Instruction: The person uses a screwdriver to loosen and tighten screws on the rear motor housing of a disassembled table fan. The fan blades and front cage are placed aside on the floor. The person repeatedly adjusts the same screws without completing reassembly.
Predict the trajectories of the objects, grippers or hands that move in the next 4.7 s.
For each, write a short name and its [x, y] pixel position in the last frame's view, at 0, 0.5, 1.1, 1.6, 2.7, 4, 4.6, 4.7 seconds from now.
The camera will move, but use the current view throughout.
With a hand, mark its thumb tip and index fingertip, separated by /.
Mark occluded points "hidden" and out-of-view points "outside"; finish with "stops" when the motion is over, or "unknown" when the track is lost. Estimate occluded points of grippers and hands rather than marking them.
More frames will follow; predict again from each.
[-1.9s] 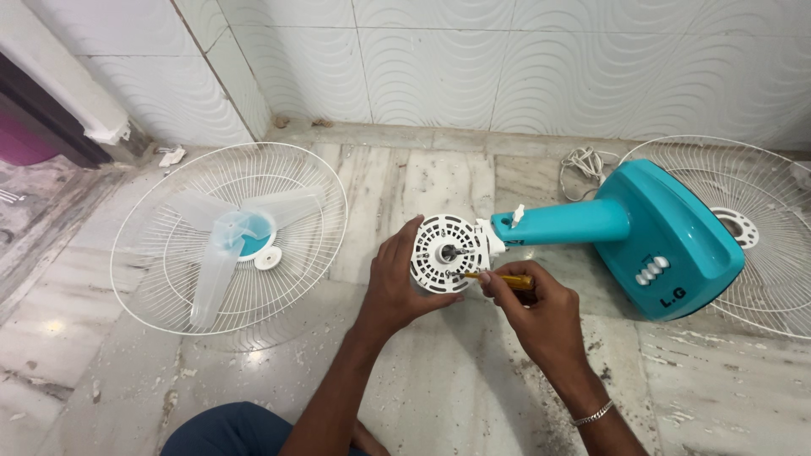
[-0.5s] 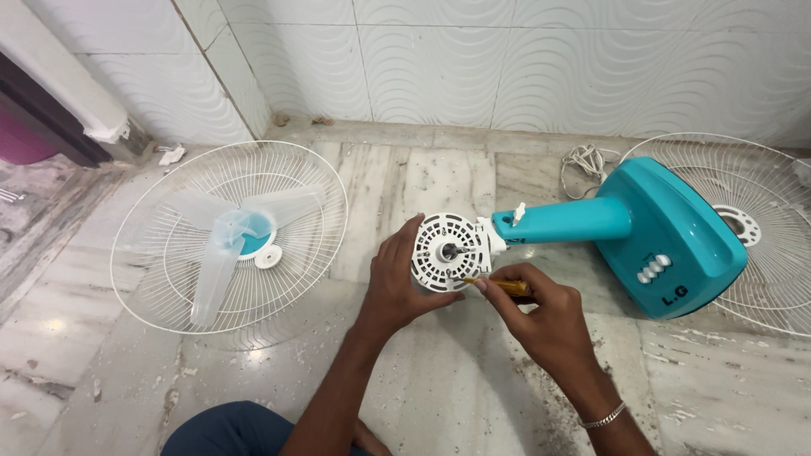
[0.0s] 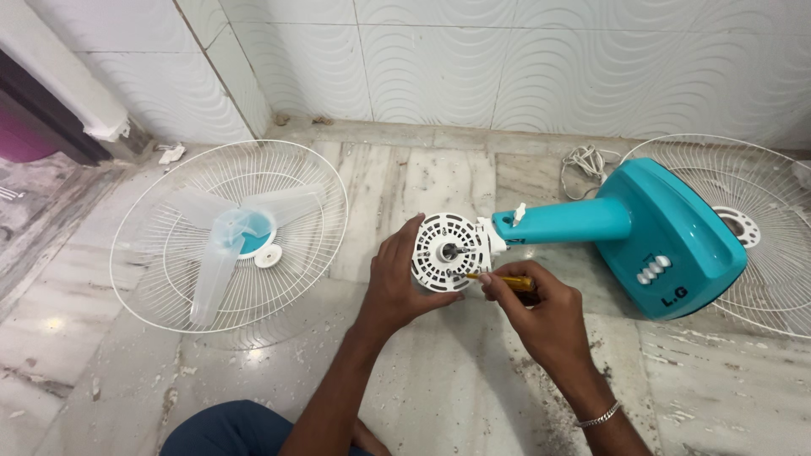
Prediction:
yellow-handled screwdriver: [497, 279] [498, 278] [481, 281] [559, 257] [589, 321] stops
right hand: [487, 282]/[492, 280] [490, 283]/[494, 276] [502, 299]/[487, 277] [558, 268]/[564, 254] [589, 302]/[594, 299] [456, 277]/[462, 260] [450, 278]/[452, 268] [449, 281]/[452, 268]

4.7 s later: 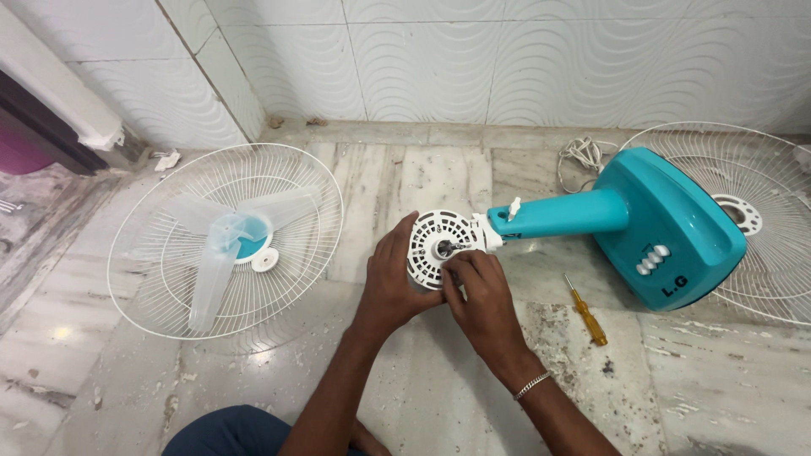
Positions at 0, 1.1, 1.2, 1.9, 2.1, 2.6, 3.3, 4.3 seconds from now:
teal table fan body with white motor housing: [579, 213] [577, 213] [575, 213] [606, 220] [611, 216] [601, 214] [590, 210] [588, 210]
small metal screw: [442, 266] [470, 258] [484, 254] [806, 340] outside outside outside outside
left hand: [450, 288]/[413, 214] [457, 295]/[410, 214] [459, 295]/[411, 213] [474, 278]/[425, 204] [476, 278]/[428, 204] [468, 280]/[420, 206] [458, 277]/[408, 205] [458, 279]/[406, 204]
right hand: [444, 279]/[447, 267] [472, 267]/[476, 257] [488, 263]/[493, 255] outside outside outside outside outside

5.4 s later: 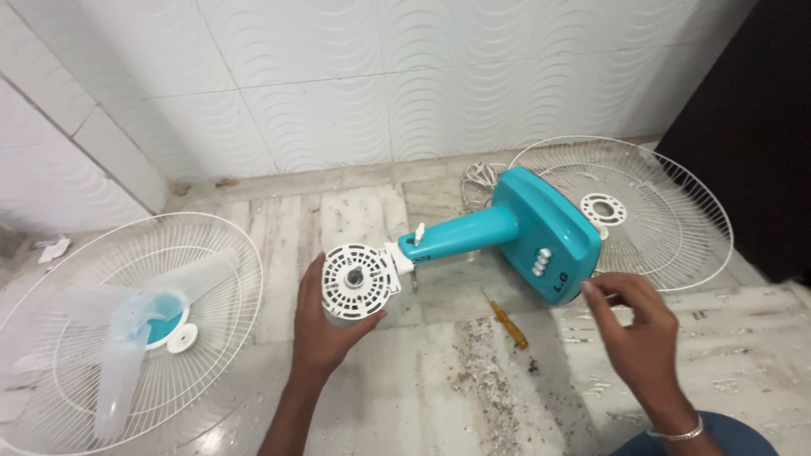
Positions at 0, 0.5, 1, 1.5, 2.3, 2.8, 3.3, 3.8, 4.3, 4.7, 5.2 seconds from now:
yellow-handled screwdriver: [506, 320] [503, 316] [497, 318] [511, 282] [406, 258] [407, 271] [391, 278] [390, 280] [380, 283] [376, 278] [357, 276]
left hand: [381, 314]/[319, 254] [380, 317]/[318, 256] [382, 317]/[318, 255] [390, 335]/[324, 260] [382, 329]/[332, 264] [381, 334]/[332, 265] stops
right hand: [586, 289]/[589, 284] [508, 330]/[517, 310] [504, 331]/[505, 315] [532, 300]/[528, 281] [419, 255]/[415, 251] [414, 273]/[412, 261] [395, 288]/[396, 270] [392, 290]/[395, 275] [385, 292]/[392, 277] [379, 287]/[386, 272] [367, 283]/[376, 285]

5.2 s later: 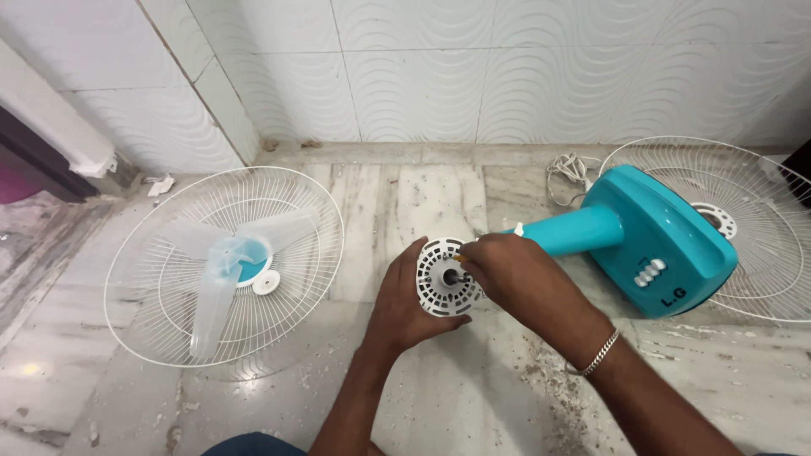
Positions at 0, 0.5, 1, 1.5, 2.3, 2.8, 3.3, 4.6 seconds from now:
yellow-handled screwdriver: [464, 258] [471, 256] [479, 254] [487, 264] [483, 266] [475, 262] [459, 255] [482, 261]
right hand: [465, 267]/[472, 270] [478, 272]/[458, 260] [473, 262]/[483, 243] [485, 272]/[490, 260] [480, 274]/[489, 259] [471, 274]/[478, 257] [473, 253]/[453, 247] [476, 271]/[483, 255]

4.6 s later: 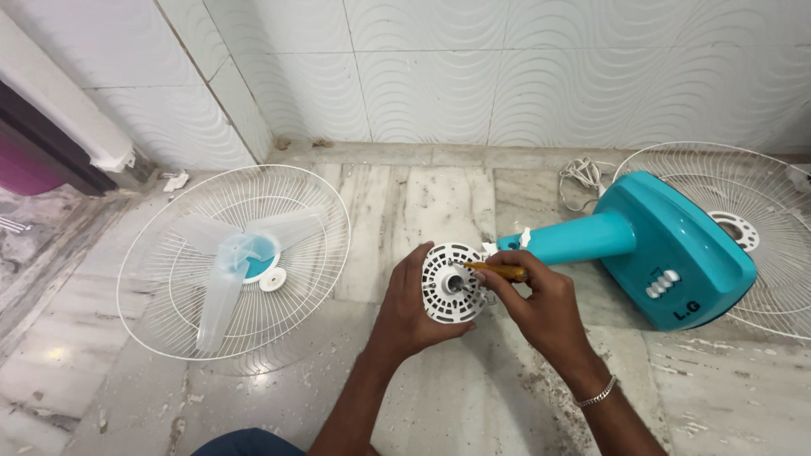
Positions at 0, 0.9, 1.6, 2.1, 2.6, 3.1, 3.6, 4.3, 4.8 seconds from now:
yellow-handled screwdriver: [489, 267] [471, 263] [484, 258] [494, 255] [499, 262] [496, 264] [487, 268] [471, 266] [500, 266]
right hand: [482, 277]/[490, 261] [475, 274]/[472, 261] [476, 268]/[455, 261] [491, 257]/[493, 250] [492, 258]/[497, 254] [489, 263]/[494, 257] [476, 274]/[481, 257] [504, 275]/[476, 264] [495, 268]/[496, 260]

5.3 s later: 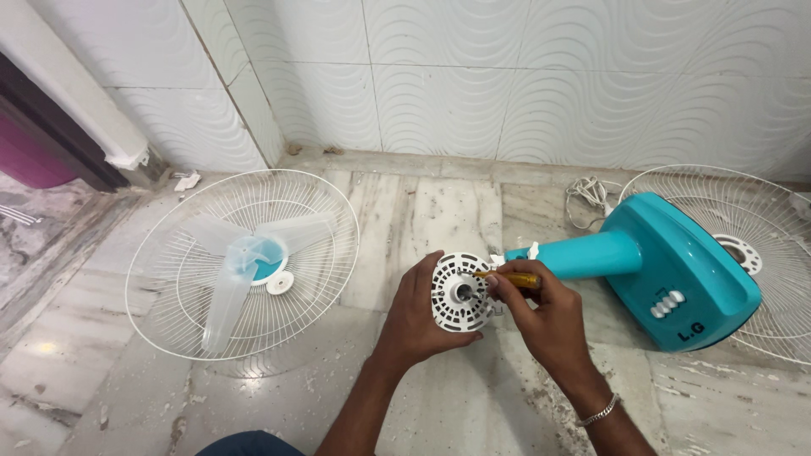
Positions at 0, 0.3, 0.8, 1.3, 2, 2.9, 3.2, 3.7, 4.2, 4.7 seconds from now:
yellow-handled screwdriver: [503, 277] [504, 277] [502, 278] [497, 279] [478, 272] [509, 271] [508, 271] [503, 273] [492, 272] [489, 281]
right hand: [496, 281]/[498, 270] [498, 282]/[500, 269] [497, 284]/[499, 272] [487, 285]/[497, 271] [518, 288]/[489, 273] [502, 273]/[506, 266] [501, 273]/[504, 266] [497, 279]/[499, 268] [489, 281]/[492, 264] [495, 287]/[478, 276]

